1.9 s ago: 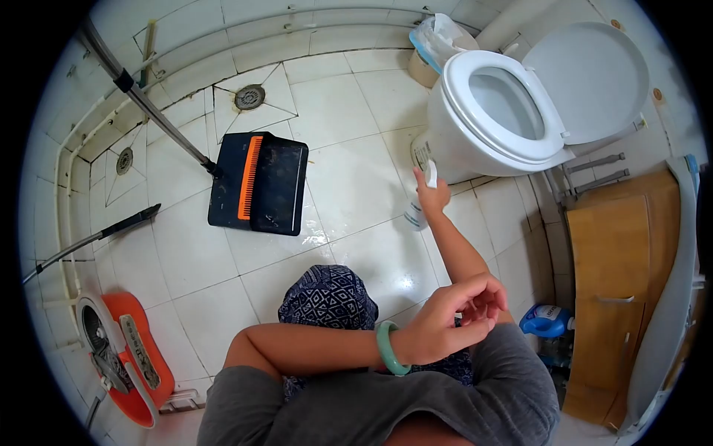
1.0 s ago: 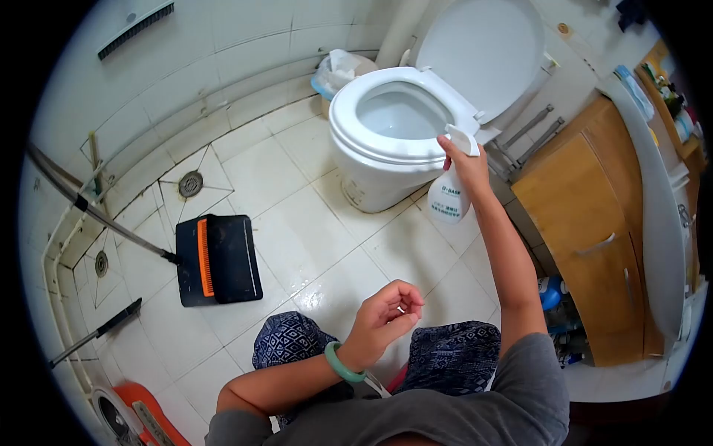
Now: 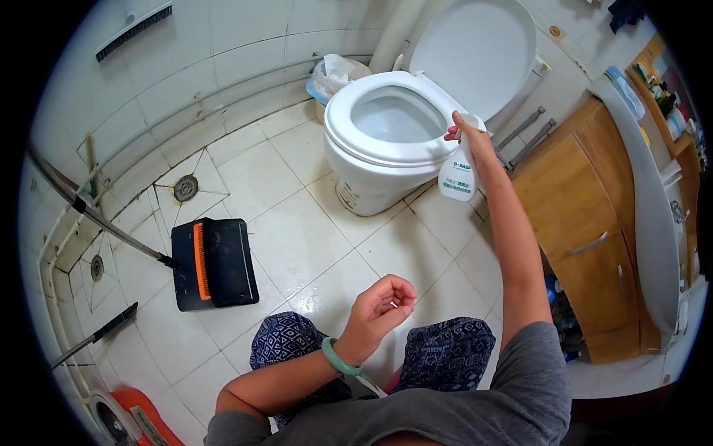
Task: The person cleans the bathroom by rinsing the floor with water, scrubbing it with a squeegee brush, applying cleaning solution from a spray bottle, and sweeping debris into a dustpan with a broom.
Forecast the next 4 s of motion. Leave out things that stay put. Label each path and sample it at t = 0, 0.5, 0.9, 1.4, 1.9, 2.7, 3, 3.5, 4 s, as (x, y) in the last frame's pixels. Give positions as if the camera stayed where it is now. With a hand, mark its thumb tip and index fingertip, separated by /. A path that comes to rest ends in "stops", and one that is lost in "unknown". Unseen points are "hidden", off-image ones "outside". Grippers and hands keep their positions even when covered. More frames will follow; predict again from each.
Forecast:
white spray bottle: (459, 167) (463, 171) (493, 223) (500, 323) (520, 322) hidden hidden hidden hidden
left hand: (410, 311)/(413, 299) (417, 312)/(419, 298) (425, 309)/(422, 297) (412, 291)/(412, 285) (383, 268)/(380, 266) (399, 292)/(392, 277) (372, 284)/(362, 272) (295, 302)/(299, 310) unknown
right hand: (454, 114)/(455, 125) (460, 121)/(456, 132) (495, 204)/(494, 204) (512, 310)/(513, 317) (523, 316)/(524, 319) (501, 301)/(500, 296) (464, 306)/(473, 283) (476, 331)/(473, 303) (512, 314)/(498, 269)

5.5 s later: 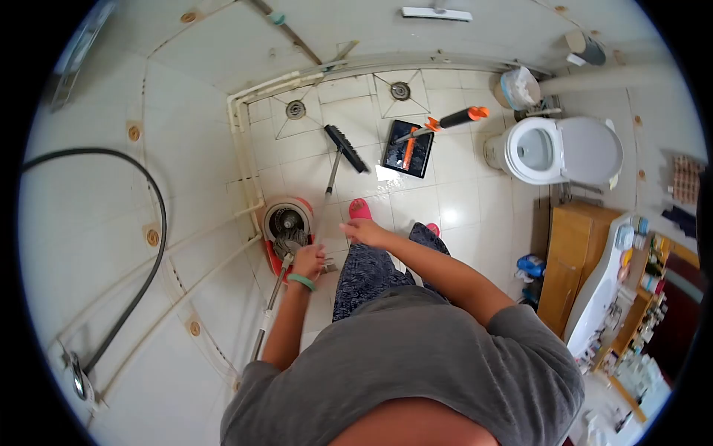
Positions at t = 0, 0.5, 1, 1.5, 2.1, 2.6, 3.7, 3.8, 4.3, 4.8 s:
black and orange long-handled dustpan: (408, 148) (408, 148) (408, 148) (508, 178) (509, 167) stops
black broom with metal handle: (345, 149) (362, 145) (401, 176) (431, 165) (421, 145) (420, 146) (421, 147) (420, 145) (413, 150) (402, 149)
left hand: (316, 243)/(322, 247) (382, 234)/(384, 231) (476, 125)/(474, 97) (481, 108)/(478, 105) (482, 99)/(471, 115) (484, 92)/(476, 110) (489, 96)/(481, 112) (489, 96)/(481, 112) (488, 90)/(478, 104) (495, 97)/(483, 112)
right hand: (342, 228)/(346, 230) (387, 221)/(387, 223) (454, 278)/(452, 272) (464, 251)/(464, 246) (463, 237)/(464, 228) (459, 238)/(461, 228) (462, 241)/(467, 229) (460, 236)/(465, 223) (479, 245)/(477, 232) (463, 239)/(462, 226)

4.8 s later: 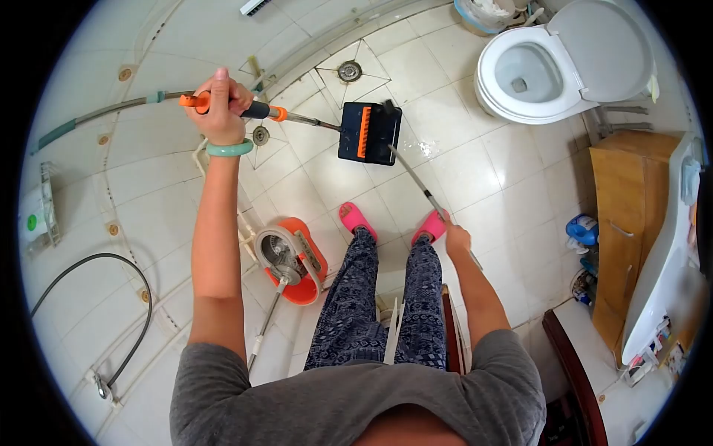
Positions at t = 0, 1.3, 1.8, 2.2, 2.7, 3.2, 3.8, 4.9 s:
black and orange long-handled dustpan: (369, 133) (274, 152) (262, 168) (251, 172) (234, 169) (243, 171) (241, 203) (208, 175)
black broom with metal handle: (387, 130) (356, 138) (350, 136) (336, 102) (337, 118) (334, 103) (332, 154) (313, 115)
left hand: (220, 70)/(229, 99) (200, 66)/(212, 87) (199, 68)/(210, 88) (207, 68)/(211, 93) (192, 83)/(199, 102) (197, 82)/(203, 99) (205, 140)/(206, 127) (183, 179)/(179, 180)
right hand: (452, 230)/(449, 213) (409, 247)/(412, 232) (396, 262)/(402, 246) (407, 232)/(411, 212) (402, 235)/(403, 215) (404, 210)/(404, 190) (396, 255)/(406, 241) (403, 193)/(402, 176)

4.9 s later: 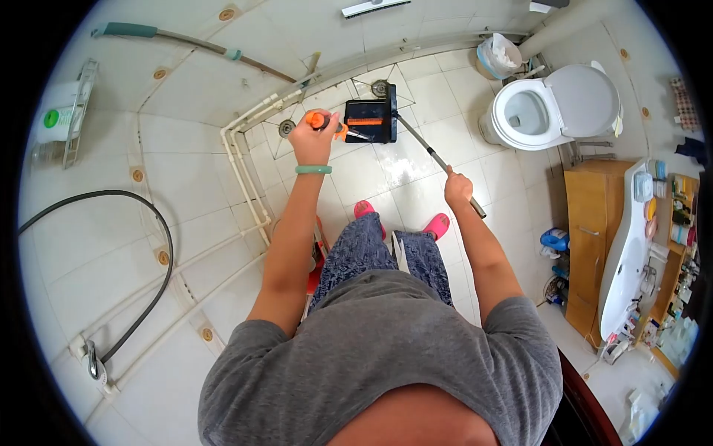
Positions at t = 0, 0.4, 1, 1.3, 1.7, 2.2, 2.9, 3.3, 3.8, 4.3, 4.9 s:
black and orange long-handled dustpan: (369, 120) (329, 123) (311, 145) (311, 147) (306, 158) (304, 159) (306, 157) (304, 158) (295, 165) (314, 155) (322, 154)
black broom with metal handle: (393, 113) (374, 98) (390, 115) (397, 135) (395, 139) (334, 139) (346, 141) (344, 136) (324, 135) (357, 125) (354, 143)
left hand: (337, 116)/(328, 116) (294, 123)/(286, 128) (283, 141)/(274, 147) (273, 142)/(266, 147) (270, 149)/(267, 155) (269, 151)/(268, 155) (265, 142)/(262, 145) (266, 142)/(263, 145) (260, 136)/(258, 148) (275, 111)/(268, 126) (272, 112)/(265, 126)
right hand: (453, 178)/(451, 168) (445, 159)/(443, 149) (436, 182)/(440, 183) (421, 193)/(423, 194) (428, 206)/(424, 210) (397, 213)/(399, 204) (407, 216)/(409, 206) (405, 205)/(408, 195) (401, 208)/(402, 196) (400, 209)/(403, 201) (397, 234)/(401, 224)

